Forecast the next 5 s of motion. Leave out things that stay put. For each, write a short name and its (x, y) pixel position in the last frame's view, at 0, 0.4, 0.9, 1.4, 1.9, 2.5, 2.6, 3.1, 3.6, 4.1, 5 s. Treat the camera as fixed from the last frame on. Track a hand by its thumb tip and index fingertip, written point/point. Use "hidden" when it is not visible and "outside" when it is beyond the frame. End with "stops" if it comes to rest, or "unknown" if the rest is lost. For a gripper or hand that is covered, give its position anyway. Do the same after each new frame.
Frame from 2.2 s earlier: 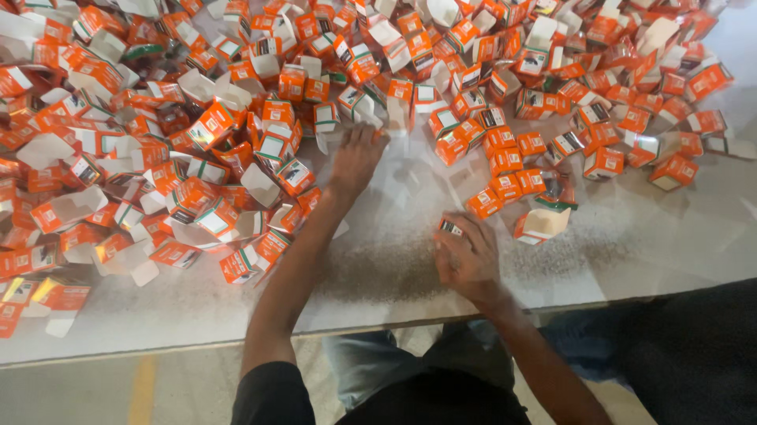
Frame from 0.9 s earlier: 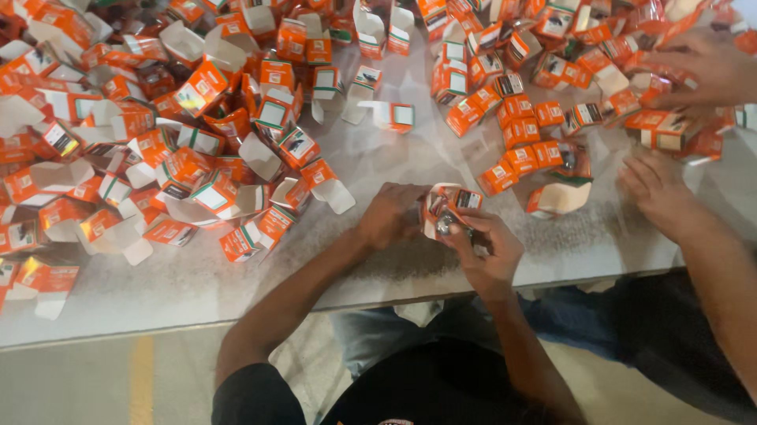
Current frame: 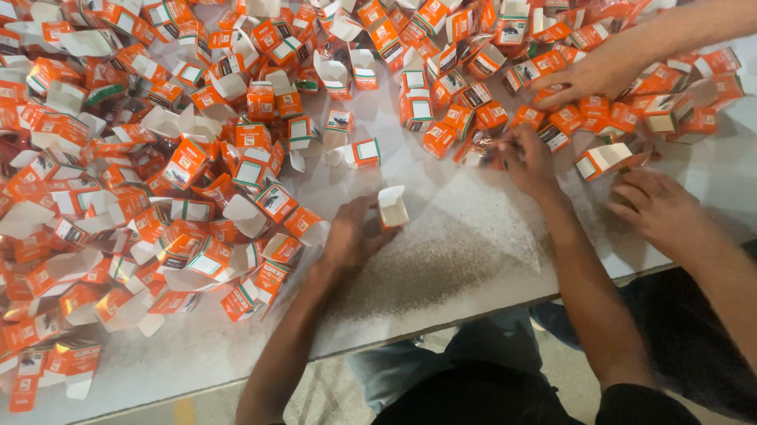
small orange carton with white flap: (393, 209) (419, 222) (424, 225) (418, 210) (415, 204) (403, 196) (404, 200) (403, 211) (403, 213) (402, 206) (569, 186)
orange plastic packet with dark part: (485, 149) (438, 220) (431, 228) (420, 214) (414, 209) hidden hidden hidden hidden hidden hidden
left hand: (395, 231)/(382, 196) (421, 247)/(409, 202) (426, 248)/(418, 202) (421, 235)/(417, 200) (415, 226)/(398, 189) (399, 220)/(400, 191) (400, 222)/(401, 195) (401, 228)/(405, 212) (399, 227)/(399, 210) (395, 235)/(402, 208) (363, 136)/(361, 104)
right hand: (500, 143)/(507, 139) (453, 222)/(453, 210) (443, 253)/(424, 218) (420, 217)/(423, 203) (407, 235)/(419, 209) (413, 220)/(407, 197) (416, 224)/(408, 205) (417, 224)/(409, 201) (415, 218)/(407, 208) (417, 230)/(409, 218) (544, 210)/(548, 185)

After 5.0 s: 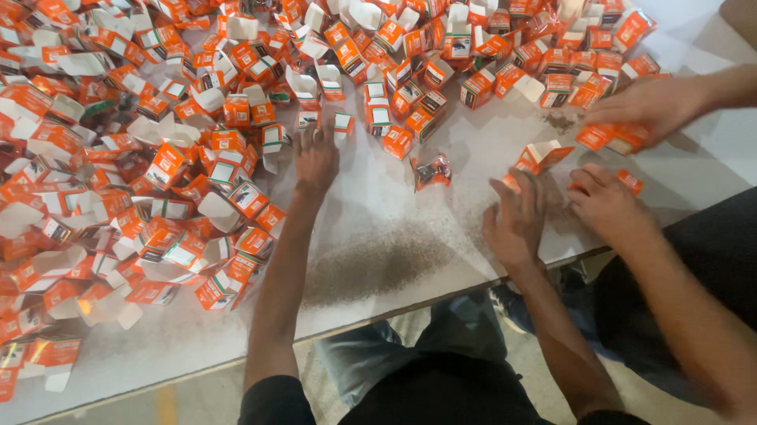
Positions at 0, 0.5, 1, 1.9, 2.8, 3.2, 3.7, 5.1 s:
small orange carton with green stripe: (341, 125) (384, 205) (390, 212) (374, 185) (365, 184) (363, 181) (369, 184) (362, 184)
orange plastic packet with dark part: (431, 171) (399, 274) (413, 233) (383, 197) (373, 195) hidden hidden hidden
left hand: (335, 145)/(332, 116) (374, 211)/(372, 203) (403, 229)/(390, 193) (386, 218)/(379, 187) (385, 213)/(370, 175) (386, 199)/(365, 173) (377, 205)/(366, 180) (369, 205)/(363, 191)
right hand: (494, 203)/(495, 180) (409, 294)/(397, 285) (431, 241)/(416, 213) (399, 209)/(380, 185) (382, 196)/(380, 189) (369, 190)/(371, 177) (368, 213)/(372, 187) (380, 205)/(371, 189)

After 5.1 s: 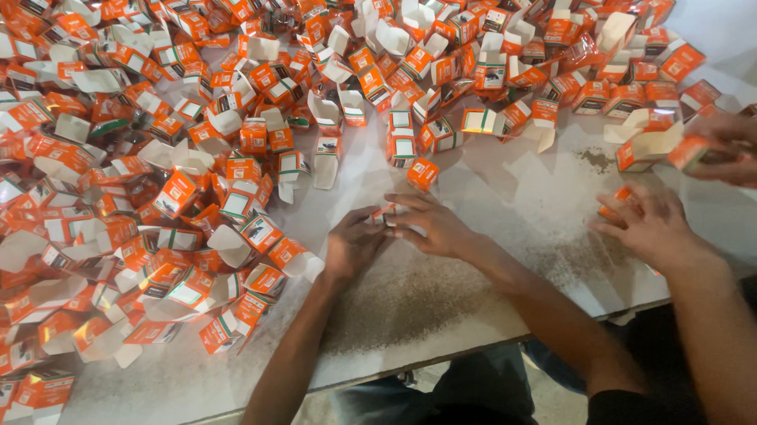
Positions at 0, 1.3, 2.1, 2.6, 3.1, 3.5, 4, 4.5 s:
small orange carton with green stripe: (383, 218) (384, 227) (447, 189) hidden hidden hidden hidden hidden
small orange carton with long white flap: (287, 254) (287, 254) (287, 254) (359, 250) (368, 258) (375, 267) (380, 269) (423, 360)
orange plastic packet with dark part: hidden hidden hidden hidden hidden (314, 121) (363, 176) (373, 294)
left hand: (388, 237)/(383, 222) (384, 242)/(379, 229) (297, 277)/(279, 239) (343, 252)/(360, 217) (386, 285)/(395, 249) (388, 282)/(401, 247) (401, 283)/(400, 249) (440, 371)/(448, 337)
right hand: (400, 238)/(390, 220) (392, 233)/(384, 224) (396, 244)/(388, 216) (358, 184)/(338, 158) (292, 124)/(300, 65) (328, 133)/(320, 112) (372, 180)/(352, 158) (385, 309)/(360, 276)

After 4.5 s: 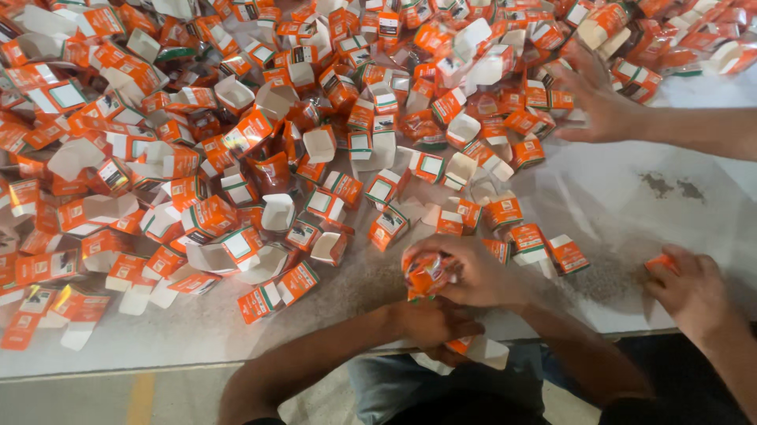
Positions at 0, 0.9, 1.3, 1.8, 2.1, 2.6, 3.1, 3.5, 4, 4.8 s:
small orange carton with long white flap: (466, 345) (429, 224) (445, 242) (444, 235) (443, 235) (441, 232) (439, 233) (434, 275) (434, 266) (448, 295)
orange plastic packet with dark part: (426, 273) (490, 219) (496, 216) (496, 216) (496, 216) (496, 216) (496, 216) (440, 224) (442, 231) (442, 231)
left hand: (463, 361)/(477, 330) (422, 235)/(418, 212) (433, 263)/(431, 232) (429, 267)/(428, 240) (429, 269)/(428, 241) (431, 271)/(430, 242) (435, 268)/(434, 240) (429, 307)/(434, 278) (449, 292)/(455, 261) (454, 317)/(459, 282)
right hand: (433, 290)/(414, 253) (490, 245)/(494, 202) (502, 148)/(517, 117) (446, 91)/(458, 49) (510, 51)/(519, 39) (482, 84)/(506, 32) (527, 54)/(530, 43) (451, 238)/(432, 196) (373, 69)/(388, 35) (451, 205)/(438, 178)

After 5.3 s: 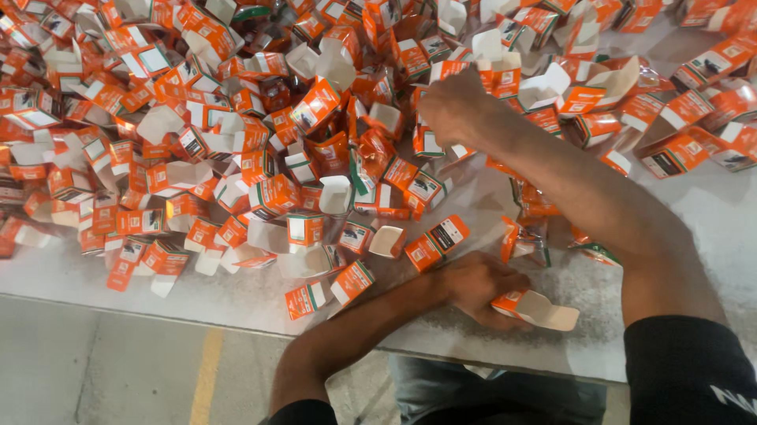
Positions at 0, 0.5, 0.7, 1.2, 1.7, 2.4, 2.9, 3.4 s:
small orange carton with long white flap: (520, 306) (516, 304) (507, 302) (525, 299) (519, 307) (531, 301) (522, 309) (535, 299)
handful of orange plastic packets: hidden hidden (360, 107) (424, 62) (571, 216) hidden hidden hidden
left hand: (518, 327)/(526, 294) (528, 323)/(541, 292) (526, 318)/(540, 290) (521, 320)/(525, 286) (516, 329)/(523, 294) (527, 325)/(533, 288) (533, 331)/(540, 298) (537, 325)/(545, 282)
right hand: (450, 135)/(445, 122) (365, 140)/(369, 99) (353, 112)/(343, 81) (434, 63)/(447, 48) (586, 230)/(587, 188) (405, 153)/(366, 81) (340, 107)/(304, 59) (365, 96)/(354, 68)

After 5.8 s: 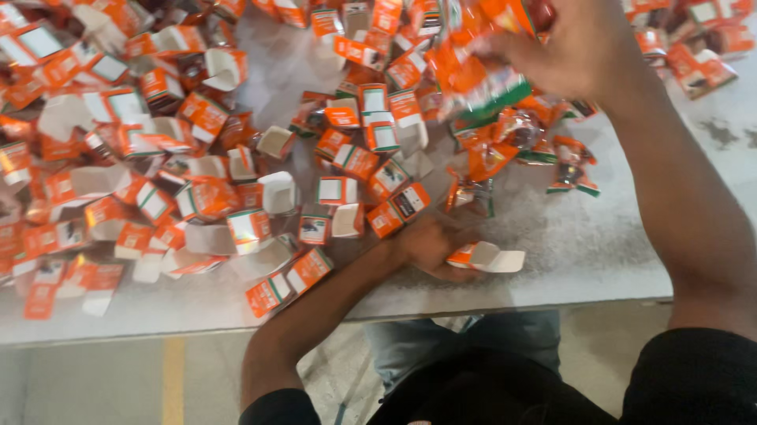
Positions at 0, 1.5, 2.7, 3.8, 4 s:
small orange carton with long white flap: (475, 256) (487, 196) (491, 206) (490, 192) (489, 189)
orange plastic packet with dark part: (470, 191) (545, 220) (499, 203) (491, 195) (491, 192)
bunch of orange and green plastic packets: (485, 59) (570, 59) stops
left hand: (474, 278)/(479, 244) (489, 217)/(473, 174) (482, 233)/(487, 191) (490, 211)/(470, 177) (484, 211)/(472, 177)
right hand: (488, 58)/(483, 19) (547, 225)/(551, 210) (487, 225)/(495, 203) (490, 216)/(505, 171) (498, 217)/(514, 179)

